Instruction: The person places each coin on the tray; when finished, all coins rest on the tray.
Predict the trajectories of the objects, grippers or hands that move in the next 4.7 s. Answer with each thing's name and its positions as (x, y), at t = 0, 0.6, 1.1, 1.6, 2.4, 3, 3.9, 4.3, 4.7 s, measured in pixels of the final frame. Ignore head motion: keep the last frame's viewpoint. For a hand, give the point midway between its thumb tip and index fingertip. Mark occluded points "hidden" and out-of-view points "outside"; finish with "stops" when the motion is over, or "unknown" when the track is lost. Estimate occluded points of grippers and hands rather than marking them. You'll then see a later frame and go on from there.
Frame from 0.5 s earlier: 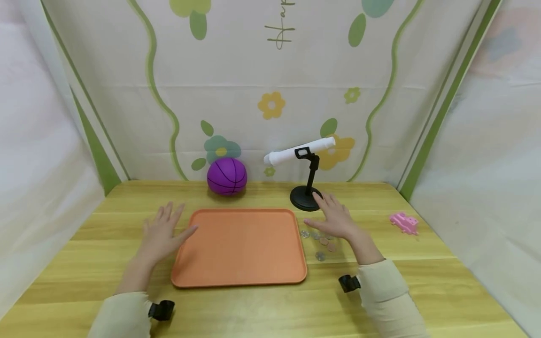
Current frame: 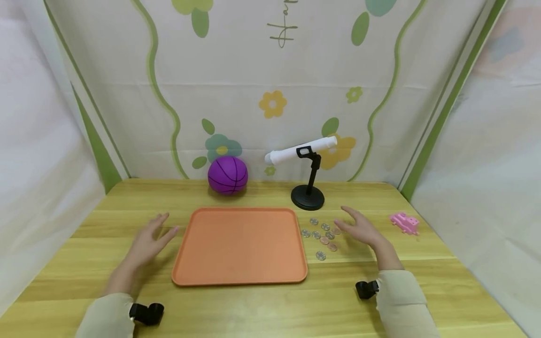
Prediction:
gold coin: (342, 226) (342, 226) (342, 226) (343, 225) (320, 211) (258, 205) (205, 225) (204, 227) (202, 231)
left hand: (168, 223) (176, 234) (180, 240) (181, 240) unknown
right hand: (340, 215) (345, 224) (343, 226) (345, 227) (323, 211) (258, 205) (204, 226) (201, 229) (199, 230)

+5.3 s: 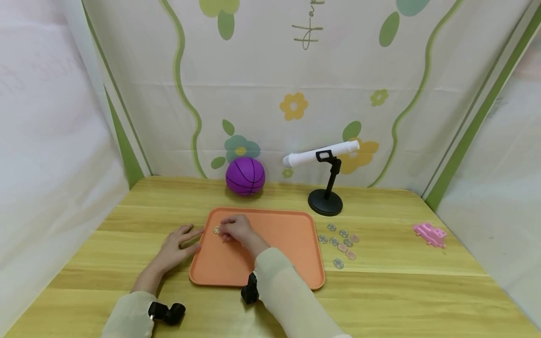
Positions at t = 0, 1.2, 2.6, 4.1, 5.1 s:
copper coin: (354, 238) (354, 238) (354, 238) (356, 238) (285, 204)
right hand: (218, 228) (317, 208) (358, 237) (356, 235) (285, 204)

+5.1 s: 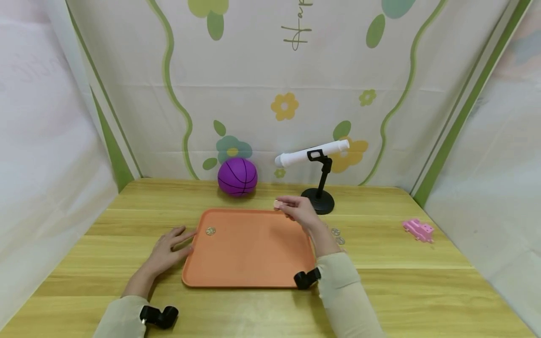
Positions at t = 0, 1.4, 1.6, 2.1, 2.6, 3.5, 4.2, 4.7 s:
copper coin: (277, 204) (231, 230) stops
right hand: (278, 203) (229, 229) (228, 229) (227, 230) (235, 225) (294, 210) (335, 235) (335, 253)

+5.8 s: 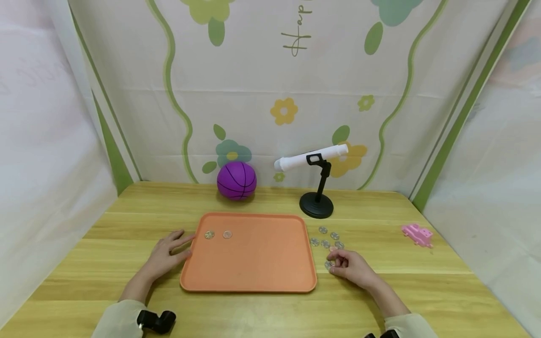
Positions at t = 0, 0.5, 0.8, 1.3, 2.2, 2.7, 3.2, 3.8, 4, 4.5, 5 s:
silver coin: (329, 265) (330, 266) (331, 265) (332, 260) (271, 217) (249, 223) (248, 231) (246, 235) stops
right hand: (330, 268) (331, 268) (332, 268) (330, 261) (271, 216) (250, 222) (248, 230) (246, 234) (245, 234) (249, 230) (276, 216)

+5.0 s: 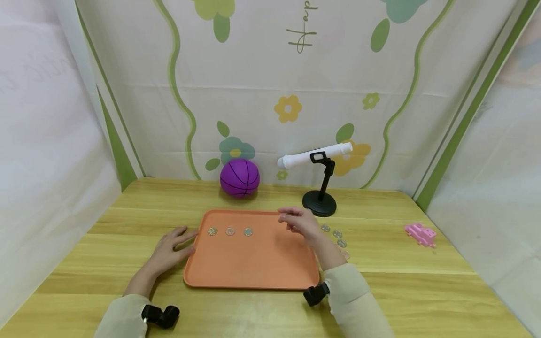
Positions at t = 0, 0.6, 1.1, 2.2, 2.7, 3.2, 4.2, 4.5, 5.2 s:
copper coin: (346, 254) (346, 254) (346, 254) (345, 254) (346, 253) (348, 252) (299, 220) (281, 221) (269, 230)
right hand: (280, 215) (327, 222) (349, 240) (345, 254) (347, 256) (346, 254) (299, 219) (282, 219) (268, 228)

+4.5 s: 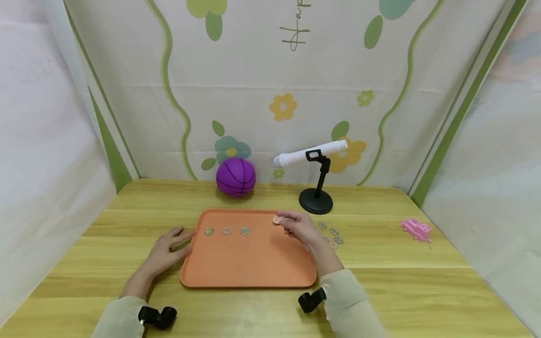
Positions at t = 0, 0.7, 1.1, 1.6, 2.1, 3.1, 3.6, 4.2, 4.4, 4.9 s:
copper coin: (277, 220) (266, 229) stops
right hand: (278, 218) (264, 227) (265, 230) (266, 232) (278, 222) (335, 230) (335, 243) (333, 246) stops

